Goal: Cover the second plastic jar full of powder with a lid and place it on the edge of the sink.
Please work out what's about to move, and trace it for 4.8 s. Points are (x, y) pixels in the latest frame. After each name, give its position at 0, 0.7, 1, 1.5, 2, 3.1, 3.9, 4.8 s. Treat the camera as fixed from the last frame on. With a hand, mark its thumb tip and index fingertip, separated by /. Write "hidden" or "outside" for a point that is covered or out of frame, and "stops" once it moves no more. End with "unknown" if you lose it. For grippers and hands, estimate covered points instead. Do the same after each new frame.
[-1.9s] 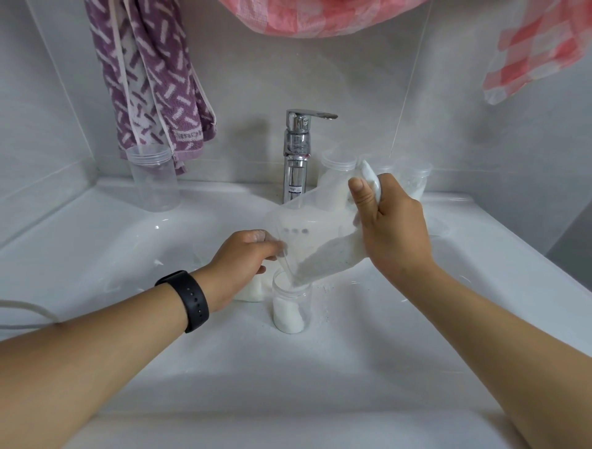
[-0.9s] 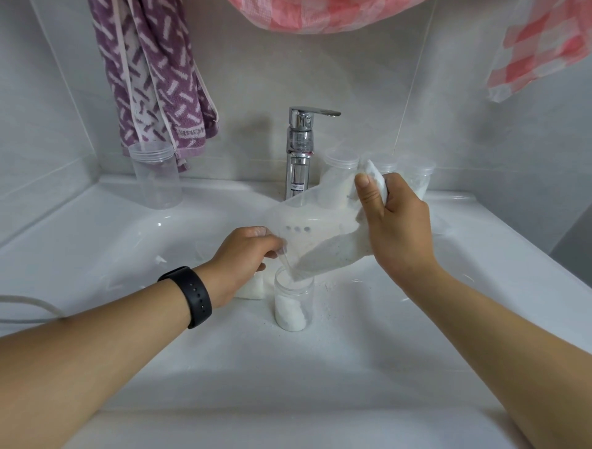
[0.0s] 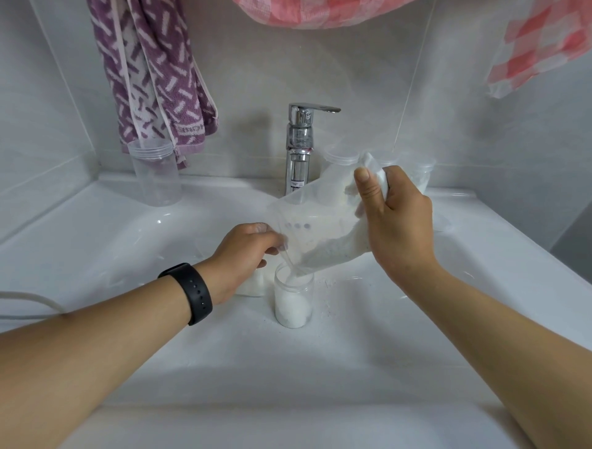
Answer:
left hand: (284, 237)/(283, 247) (280, 240)/(271, 251) (282, 238)/(278, 251) (278, 242)/(276, 253) (276, 244)/(278, 255) stops
right hand: (364, 164)/(365, 196) (362, 175)/(365, 205) (357, 178)/(367, 210) (358, 174)/(364, 207) (361, 175)/(374, 212) (366, 172)/(365, 205) (364, 172)/(364, 202) (372, 169)/(365, 202)

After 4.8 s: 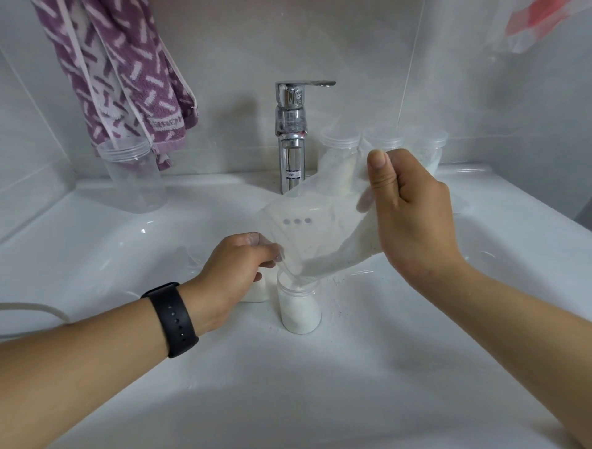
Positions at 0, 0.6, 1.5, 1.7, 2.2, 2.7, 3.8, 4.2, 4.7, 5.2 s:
right hand: (380, 149)/(372, 189) (379, 150)/(366, 185) (378, 153)/(363, 186) (380, 152)/(363, 186) (382, 149)/(371, 187) (383, 146)/(371, 189) (391, 145)/(373, 186) stops

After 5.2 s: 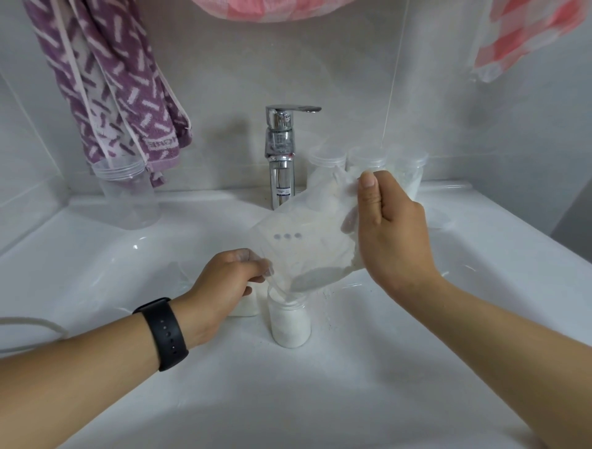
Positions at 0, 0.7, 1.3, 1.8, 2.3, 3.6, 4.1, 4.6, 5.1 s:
left hand: (266, 261)/(272, 273) (264, 264)/(271, 274) (265, 264)/(271, 273) (263, 260)/(268, 270) (265, 251)/(275, 256) (265, 260)/(276, 265) stops
right hand: (373, 171)/(358, 203) (368, 169)/(358, 201) (367, 167)/(360, 199) (355, 178)/(359, 211) (354, 180)/(361, 219) (365, 179)/(383, 229) (368, 174)/(374, 224) (366, 169)/(384, 221) (365, 170)/(371, 220)

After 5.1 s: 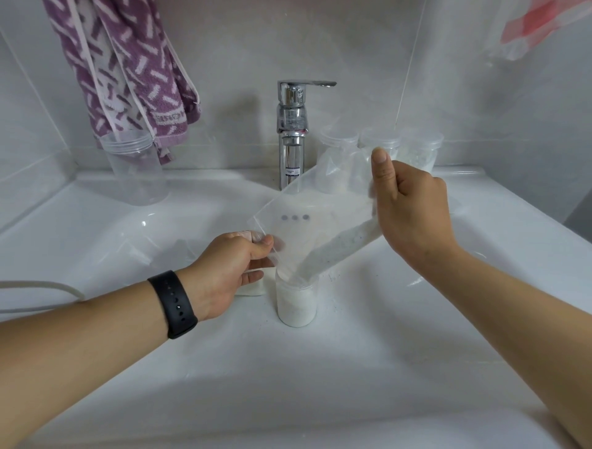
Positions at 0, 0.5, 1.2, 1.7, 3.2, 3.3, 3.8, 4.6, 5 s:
clear plastic powder bag: (320, 217) (320, 214) (320, 213) (320, 212) (318, 205) (319, 205) (319, 203) stops
right hand: (380, 148)/(383, 201) (382, 146)/(384, 200) (388, 142)/(379, 193) (386, 142)/(377, 191) (381, 140)/(383, 185) (380, 140)/(382, 184) (378, 136)/(385, 183) (379, 135)/(386, 181) (375, 136)/(380, 176)

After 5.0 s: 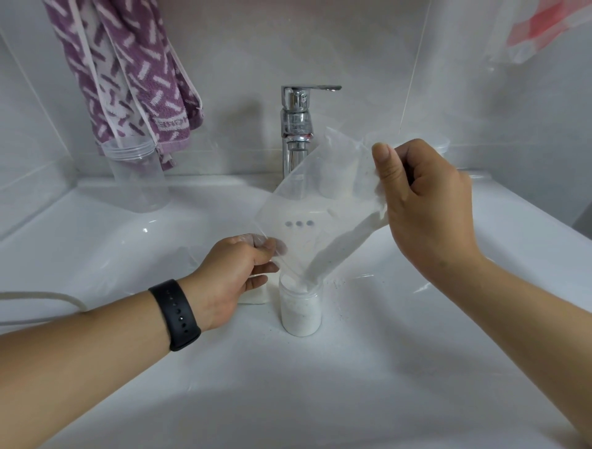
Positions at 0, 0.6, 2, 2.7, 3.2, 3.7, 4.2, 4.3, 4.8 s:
clear plastic powder bag: (322, 206) (322, 207) (323, 207) (319, 205) (321, 204) (321, 218) (317, 222) (315, 219) (317, 210)
right hand: (383, 141)/(388, 182) (386, 142)/(391, 179) (389, 140)/(400, 181) (389, 159)/(376, 166) (405, 165)/(381, 156) (392, 171)/(380, 150) (393, 196)/(380, 207) (393, 183)/(377, 190) (393, 170)/(375, 171)

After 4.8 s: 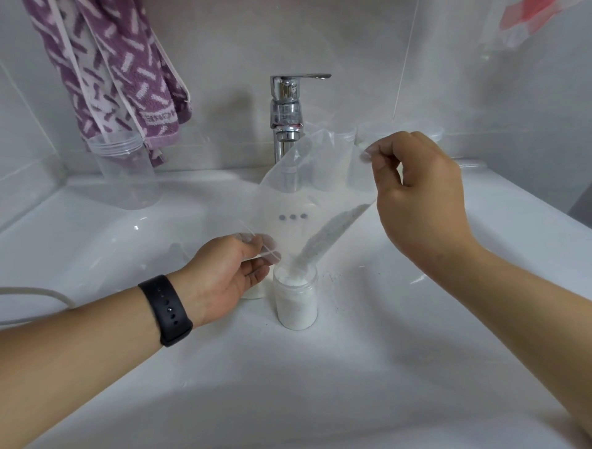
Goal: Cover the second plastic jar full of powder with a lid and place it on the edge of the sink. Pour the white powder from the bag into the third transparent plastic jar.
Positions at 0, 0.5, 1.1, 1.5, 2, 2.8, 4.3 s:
clear plastic powder bag: (309, 201) (310, 197) (311, 197) (310, 196) (305, 197) (306, 199) (342, 224)
left hand: (259, 244)/(273, 243) (260, 247)/(273, 245) (260, 249)/(275, 246) (257, 253)/(276, 248) (258, 252)/(275, 249) (259, 229)/(268, 230) (261, 214)/(284, 211)
right hand: (384, 158)/(366, 159) (390, 153)/(371, 139) (393, 153)/(373, 129) (394, 162)/(378, 124) (396, 163)/(380, 120) (372, 187)/(346, 157) (371, 211)/(371, 204)

